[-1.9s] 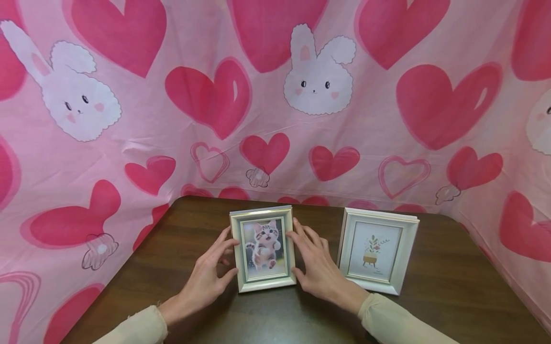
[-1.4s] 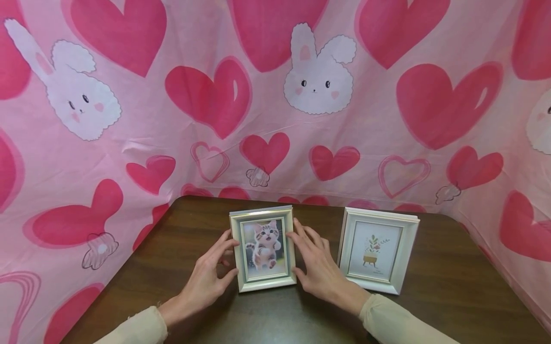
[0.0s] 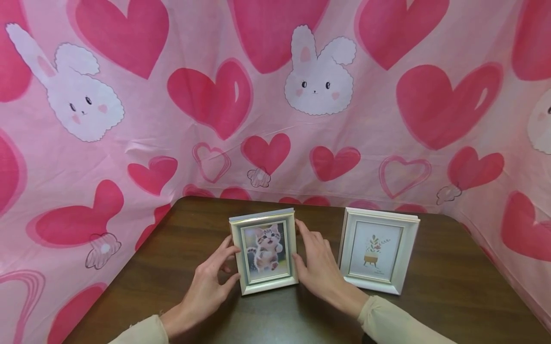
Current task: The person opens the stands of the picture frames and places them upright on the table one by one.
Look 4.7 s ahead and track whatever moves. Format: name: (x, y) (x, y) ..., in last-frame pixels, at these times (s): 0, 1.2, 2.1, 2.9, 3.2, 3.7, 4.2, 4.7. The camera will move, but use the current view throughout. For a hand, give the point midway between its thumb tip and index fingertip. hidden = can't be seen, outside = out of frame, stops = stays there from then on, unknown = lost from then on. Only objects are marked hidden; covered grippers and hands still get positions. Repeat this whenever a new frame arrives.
left hand: (239, 268) (240, 271) (240, 276) (243, 281) (244, 283) (244, 291) (232, 266) (251, 251)

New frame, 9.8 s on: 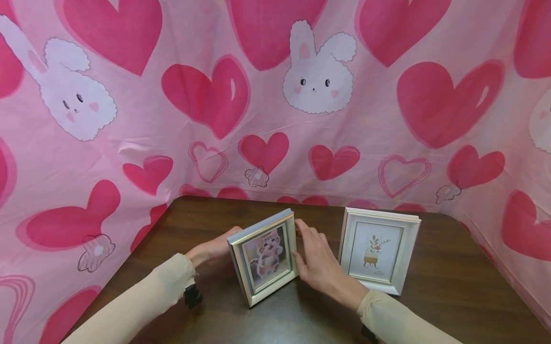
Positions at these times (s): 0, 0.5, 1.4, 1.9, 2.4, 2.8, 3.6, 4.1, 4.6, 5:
left hand: (260, 248) (255, 241) (255, 237) (254, 234) unknown

